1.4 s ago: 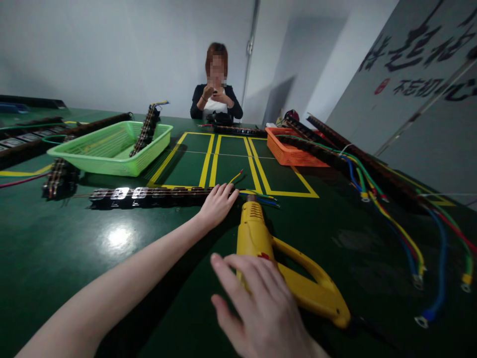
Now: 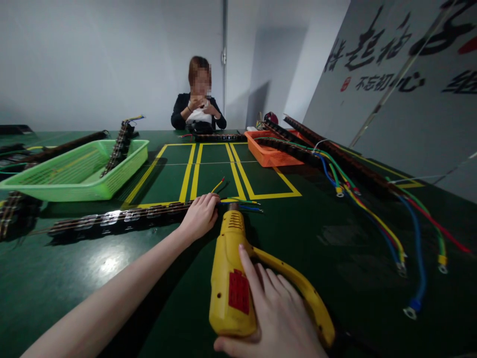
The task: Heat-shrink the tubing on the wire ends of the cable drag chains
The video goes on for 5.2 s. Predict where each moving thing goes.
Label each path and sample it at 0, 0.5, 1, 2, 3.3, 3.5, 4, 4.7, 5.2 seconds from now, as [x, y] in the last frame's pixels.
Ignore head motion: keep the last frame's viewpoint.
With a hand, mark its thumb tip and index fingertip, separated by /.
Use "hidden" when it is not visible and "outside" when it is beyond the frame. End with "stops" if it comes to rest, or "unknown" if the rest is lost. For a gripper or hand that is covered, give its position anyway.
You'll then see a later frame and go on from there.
yellow heat gun: [233, 278] [224, 279] [257, 279] [222, 281] [224, 279] [224, 278] [265, 276] [249, 271] [229, 273]
left hand: [216, 209]/[221, 203] [214, 211]/[221, 203] [215, 209]/[222, 204] [217, 211]/[222, 204] [215, 209]/[221, 206] [215, 209]/[221, 205] [220, 208]/[221, 205] [227, 200]/[228, 201] [224, 201]/[225, 202]
right hand: [219, 347]/[242, 247] [206, 355]/[233, 249] [246, 342]/[265, 252] [223, 324]/[229, 253] [210, 356]/[234, 250] [211, 357]/[235, 251] [282, 309]/[274, 252] [270, 302]/[260, 247] [213, 357]/[232, 247]

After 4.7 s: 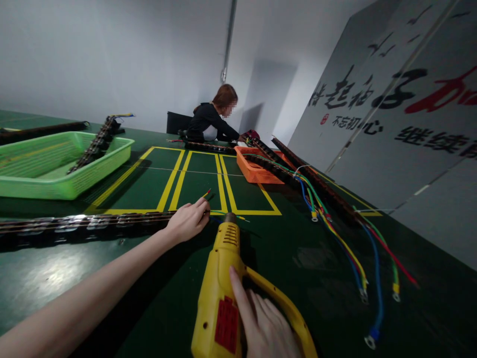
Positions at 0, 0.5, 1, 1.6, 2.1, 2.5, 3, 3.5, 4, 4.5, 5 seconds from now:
yellow heat gun: [221, 295] [196, 299] [232, 292] [225, 292] [197, 297] [227, 293] [235, 296] [200, 303] [212, 302] [238, 295] [216, 298]
left hand: [209, 213]/[209, 215] [206, 215]/[206, 215] [206, 215]/[207, 212] [210, 210]/[209, 203] [209, 209]/[207, 217] [210, 216]/[210, 218] [211, 216]/[208, 219] [210, 217]/[207, 218] [210, 217]/[208, 217] [211, 217]/[209, 218] [209, 224]/[210, 218]
right hand: [240, 331]/[235, 269] outside/[206, 267] outside/[243, 264] outside/[236, 264] outside/[208, 267] outside/[238, 264] outside/[249, 269] outside/[213, 269] outside/[221, 268] outside/[253, 268] outside/[228, 265]

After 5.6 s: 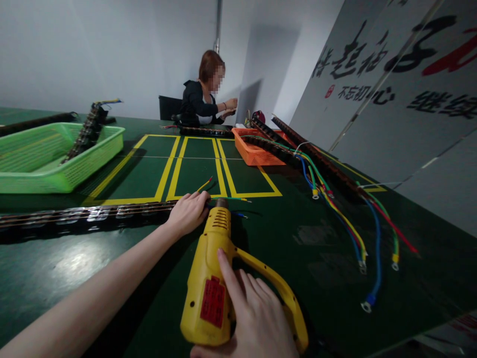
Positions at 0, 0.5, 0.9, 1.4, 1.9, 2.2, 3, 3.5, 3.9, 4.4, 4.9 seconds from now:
yellow heat gun: [210, 278] [236, 273] [226, 276] [194, 281] [233, 273] [237, 272] [194, 281] [231, 271] [231, 272] [206, 277] [204, 280]
left hand: [207, 207]/[208, 201] [207, 207]/[207, 201] [207, 207]/[208, 201] [206, 208]/[207, 201] [207, 206]/[209, 201] [207, 206]/[209, 201] [206, 209]/[208, 201] [207, 207]/[209, 201] [207, 206]/[209, 201] [199, 201]/[203, 192] [194, 195]/[192, 196]
right hand: outside/[220, 248] [224, 339]/[249, 246] [209, 341]/[238, 247] outside/[205, 251] [220, 339]/[244, 245] [227, 335]/[252, 247] outside/[206, 251] [219, 337]/[244, 244] [218, 331]/[244, 245] outside/[217, 250] outside/[217, 251]

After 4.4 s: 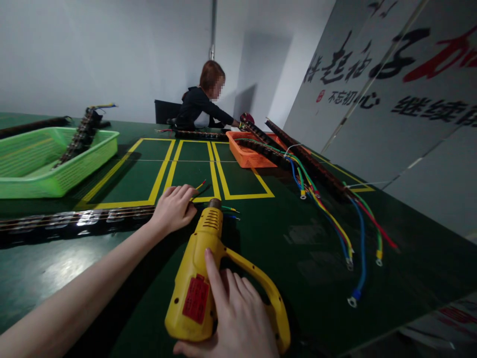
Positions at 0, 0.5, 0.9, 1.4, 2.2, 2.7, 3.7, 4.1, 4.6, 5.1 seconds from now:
yellow heat gun: [197, 277] [195, 280] [196, 279] [192, 287] [182, 293] [210, 285] [194, 284] [216, 276] [183, 283] [175, 291]
black cable drag chain with wires: [101, 221] [97, 220] [97, 221] [95, 222] [90, 222] [93, 223] [87, 224] stops
left hand: [192, 203]/[196, 194] [187, 198]/[186, 199] [187, 200]/[189, 201] [190, 200]/[194, 200] [186, 202]/[189, 199] [183, 205]/[184, 205] stops
right hand: outside/[208, 251] outside/[208, 251] outside/[208, 250] outside/[204, 255] outside/[192, 261] outside/[220, 256] outside/[204, 255] [196, 351]/[227, 252] outside/[194, 254] outside/[186, 259]

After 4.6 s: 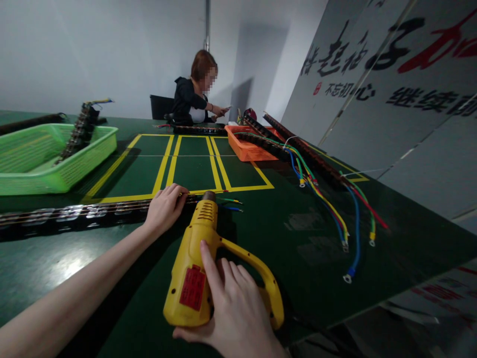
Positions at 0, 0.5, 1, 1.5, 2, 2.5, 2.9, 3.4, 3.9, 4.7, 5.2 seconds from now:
yellow heat gun: [193, 266] [186, 273] [221, 261] [184, 271] [191, 272] [222, 259] [188, 268] [184, 278] [212, 279] [185, 269] [185, 269]
black cable drag chain with wires: [97, 215] [98, 214] [98, 213] [96, 215] [96, 214] [97, 214] [97, 214] [98, 214] [97, 214] [111, 213] [116, 212]
right hand: [169, 345]/[203, 240] [161, 354]/[194, 244] [207, 327]/[230, 237] [157, 350]/[195, 243] [168, 351]/[199, 244] [209, 324]/[232, 235] [163, 347]/[199, 242] [164, 350]/[190, 247] [200, 330]/[219, 247] [211, 232]/[205, 208] [192, 208]/[196, 196]

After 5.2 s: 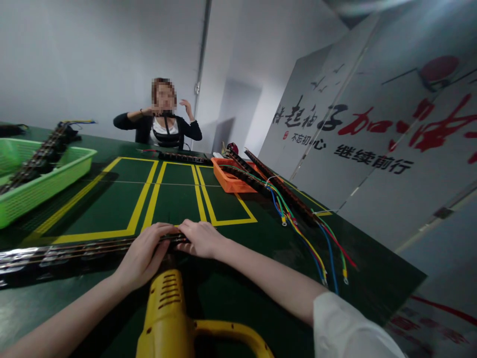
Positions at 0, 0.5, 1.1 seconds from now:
black cable drag chain with wires: [78, 259] [202, 179] [257, 174]
right hand: [175, 247]/[180, 232] [248, 173]/[244, 155] [279, 173]/[285, 169]

